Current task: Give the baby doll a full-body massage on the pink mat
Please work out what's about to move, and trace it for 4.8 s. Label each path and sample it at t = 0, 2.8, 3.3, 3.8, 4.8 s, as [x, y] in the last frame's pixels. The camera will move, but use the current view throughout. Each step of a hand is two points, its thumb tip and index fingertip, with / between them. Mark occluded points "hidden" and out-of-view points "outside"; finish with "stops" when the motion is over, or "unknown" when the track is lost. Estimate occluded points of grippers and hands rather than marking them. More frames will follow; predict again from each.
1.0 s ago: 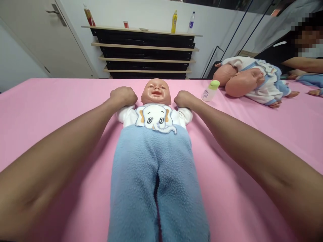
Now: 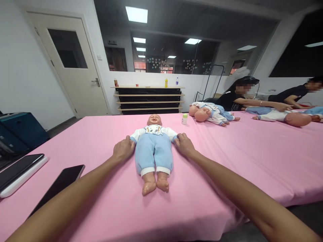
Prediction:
baby doll in blue and white elephant romper: [154, 143] [154, 141] [149, 142] [155, 135] [155, 137]
left hand: [133, 141]/[130, 142] [146, 185]/[144, 168] unknown
right hand: [176, 140]/[178, 139] [188, 127]/[186, 129] [188, 127]/[186, 129] unknown

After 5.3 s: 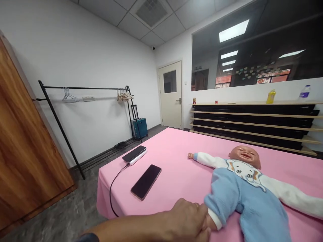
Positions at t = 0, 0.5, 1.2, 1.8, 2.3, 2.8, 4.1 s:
baby doll in blue and white elephant romper: [246, 190] [240, 183] [242, 187] stops
left hand: [211, 236]/[204, 219] [289, 222]/[273, 212] [207, 215]/[201, 215] [204, 197]/[197, 196] [283, 215]/[272, 209] [247, 206]/[239, 201] [275, 204]/[263, 201]

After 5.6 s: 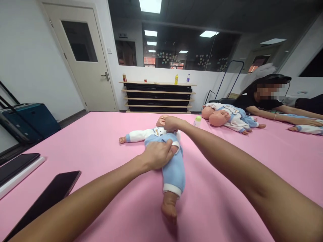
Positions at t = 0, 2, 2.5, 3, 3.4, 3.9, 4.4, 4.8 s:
left hand: [174, 148]/[168, 148] [125, 142]/[126, 138] [124, 140]/[124, 137] unknown
right hand: [172, 130]/[172, 130] [167, 220]/[158, 198] [209, 200]/[202, 202] [197, 151]/[198, 145] [179, 152]/[179, 146] [189, 157]/[188, 153] [206, 183]/[205, 183] [199, 149]/[198, 146]

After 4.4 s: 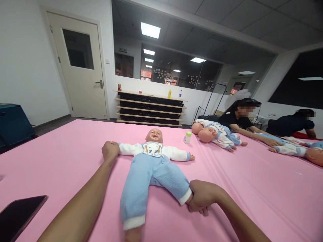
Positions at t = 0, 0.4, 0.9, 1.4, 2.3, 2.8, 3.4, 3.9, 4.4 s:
left hand: [115, 142]/[115, 144] [131, 131]/[130, 128] [154, 143]/[156, 139] [116, 140]/[116, 142] [158, 147]/[160, 145] [149, 141]/[152, 140] [118, 143]/[118, 144] [140, 132]/[140, 130] [149, 138]/[151, 133]
right hand: [196, 209]/[195, 209] [190, 171]/[189, 166] [176, 171]/[175, 163] [204, 209]/[201, 209] [177, 171]/[176, 164] [184, 174]/[182, 169] [203, 213]/[201, 215] [189, 168]/[189, 162] [177, 173]/[176, 168]

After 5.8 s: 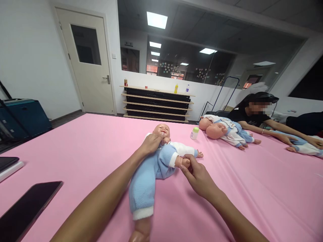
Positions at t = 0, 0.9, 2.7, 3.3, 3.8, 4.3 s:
left hand: [163, 135]/[165, 139] [129, 131]/[129, 132] [134, 129]/[133, 127] [164, 138]/[168, 137] [144, 130]/[143, 127] [128, 136]/[120, 133]
right hand: [182, 166]/[183, 163] [205, 197]/[205, 197] [202, 187]/[203, 188] [183, 169]/[184, 166] [204, 196]/[203, 194] [198, 214]/[205, 213]

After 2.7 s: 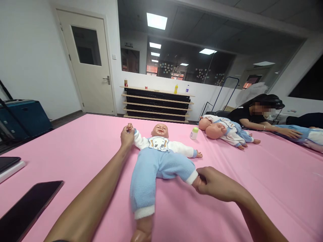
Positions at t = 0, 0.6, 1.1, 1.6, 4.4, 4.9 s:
left hand: [134, 129]/[134, 127] [164, 138]/[168, 137] [144, 131]/[143, 128] [128, 136]/[120, 133] [144, 141]/[144, 141] [144, 141]/[144, 140]
right hand: [201, 187]/[202, 187] [183, 169]/[183, 166] [203, 195]/[202, 193] [198, 213]/[204, 212] unknown

